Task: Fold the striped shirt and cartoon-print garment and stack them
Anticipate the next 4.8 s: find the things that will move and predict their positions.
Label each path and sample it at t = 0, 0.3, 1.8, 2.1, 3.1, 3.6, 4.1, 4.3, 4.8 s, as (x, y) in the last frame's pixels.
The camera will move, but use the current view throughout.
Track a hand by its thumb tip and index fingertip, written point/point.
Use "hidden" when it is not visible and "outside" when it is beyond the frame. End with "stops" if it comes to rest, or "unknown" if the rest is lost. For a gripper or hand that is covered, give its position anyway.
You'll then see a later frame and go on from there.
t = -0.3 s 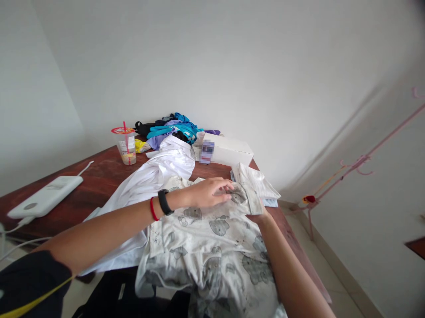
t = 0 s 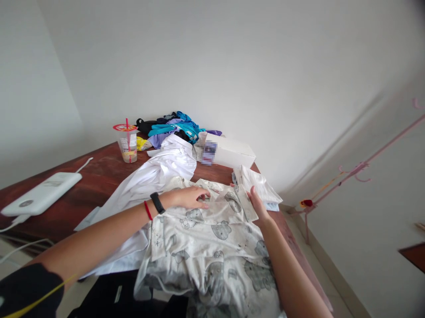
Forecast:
white cartoon-print garment: (212, 246) (210, 242) (215, 248) (212, 248) (213, 246) (213, 252) (211, 264) (210, 256) (213, 262)
left hand: (209, 207)/(211, 200) (206, 202)/(199, 204) (198, 193)/(188, 191) (195, 187)/(183, 188) (174, 247)/(190, 225) (174, 245)/(186, 226) (202, 287)/(211, 264) (209, 316)/(218, 294) (206, 294)/(212, 278)
right hand: (248, 186)/(231, 189) (233, 195)/(232, 201) (272, 219)/(272, 221) (264, 226)/(266, 227) (263, 235)/(269, 234) (280, 282)/(282, 260) (273, 285)/(270, 252) (267, 302)/(270, 264) outside/(296, 277)

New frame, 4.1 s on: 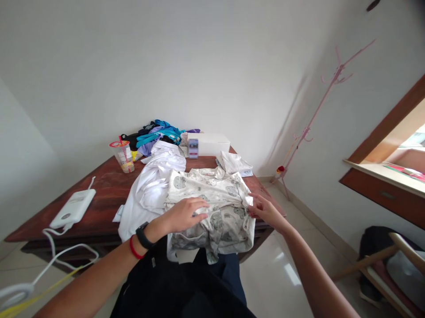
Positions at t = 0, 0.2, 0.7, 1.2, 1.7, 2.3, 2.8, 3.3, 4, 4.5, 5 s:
white cartoon-print garment: (211, 210) (210, 208) (212, 210) (202, 210) (204, 212) (206, 214) (201, 216) (203, 219) (200, 216) (200, 211) (200, 212)
left hand: (207, 216)/(211, 208) (214, 225)/(218, 219) (211, 219)/(213, 215) (240, 238)/(237, 221) (225, 237)/(231, 231) (237, 277)/(244, 253) (208, 185)/(208, 183) (222, 186)/(221, 173) (219, 170)/(215, 169) (215, 174)/(207, 171) (212, 166)/(201, 169)
right hand: (247, 208)/(246, 197) (248, 221)/(248, 204) (258, 219)/(262, 203) (227, 208)/(224, 206) (249, 197)/(246, 198) (241, 194)/(239, 187) (214, 198)/(212, 182) (207, 205)/(202, 193) (207, 207)/(202, 198) (214, 216)/(208, 210) (224, 229)/(228, 229)

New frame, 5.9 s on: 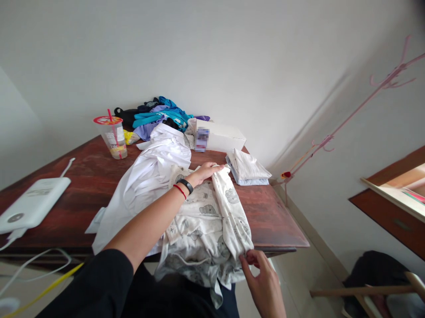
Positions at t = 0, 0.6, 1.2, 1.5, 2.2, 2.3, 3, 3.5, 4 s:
left hand: (226, 167)/(220, 172) (226, 167)/(216, 172) (227, 168)/(217, 173) (226, 167)/(217, 173) (225, 172)/(215, 174) (224, 173)/(214, 173) (224, 172)/(215, 172) (218, 176)/(215, 172) (222, 175)/(220, 174)
right hand: (243, 257)/(245, 259) (248, 251)/(249, 258) (245, 261)/(250, 274) (233, 263)/(238, 273) (214, 279)/(211, 281) (213, 273)/(209, 273) (212, 282)/(216, 284) (217, 279)/(209, 286) (233, 177)/(232, 171)

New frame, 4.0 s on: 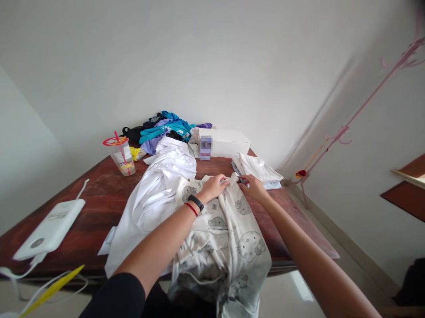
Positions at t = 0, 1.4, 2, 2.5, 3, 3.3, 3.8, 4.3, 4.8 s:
left hand: (229, 182)/(227, 182) (226, 174)/(224, 178) (223, 178)/(222, 180) (220, 184)/(221, 183) (221, 182)/(220, 183) stops
right hand: (241, 183)/(239, 177) (237, 174)/(232, 176) (225, 188)/(222, 179) (228, 186)/(224, 179) (229, 186)/(225, 179) (229, 186)/(225, 178) (221, 191)/(219, 179) (217, 195)/(218, 182) unknown

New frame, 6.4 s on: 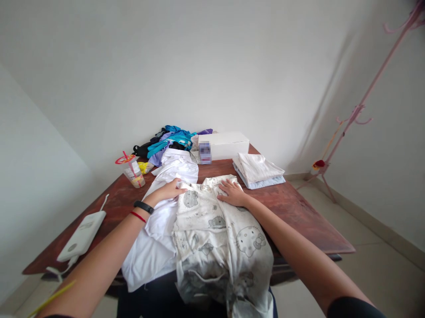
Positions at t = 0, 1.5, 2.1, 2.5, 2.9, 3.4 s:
white cartoon-print garment: (221, 240) (236, 244) (237, 243) (240, 243) (241, 238) (245, 236)
right hand: (217, 196)/(218, 186) (231, 181)/(228, 182) (233, 184)/(231, 183) (233, 185)/(233, 184) (233, 183)/(233, 184) (230, 183)/(233, 182)

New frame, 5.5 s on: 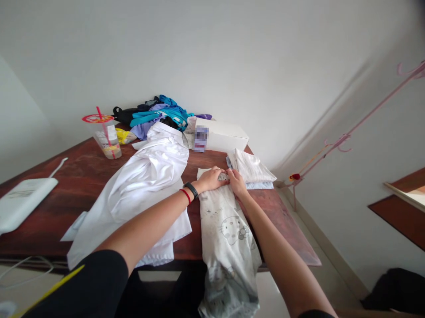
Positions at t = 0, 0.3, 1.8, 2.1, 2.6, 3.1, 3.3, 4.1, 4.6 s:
white cartoon-print garment: (228, 240) (228, 240) (229, 239) (230, 239) (229, 237) (236, 236) (243, 224) (228, 216) (225, 214)
left hand: (229, 182)/(226, 175) (228, 179)/(224, 179) (226, 176)/(222, 176) (226, 178)/(222, 170) (228, 178)/(218, 169) (223, 159)/(217, 154) (212, 148)/(205, 145) (186, 143)/(179, 141) (237, 296)/(262, 243)
right hand: (228, 169)/(225, 172) (226, 181)/(227, 177) (254, 259)/(260, 272) (256, 270)/(261, 278) (254, 272)/(262, 273) (271, 256)/(278, 256) (264, 223)/(267, 221) (250, 226)/(245, 210) (254, 229)/(245, 206)

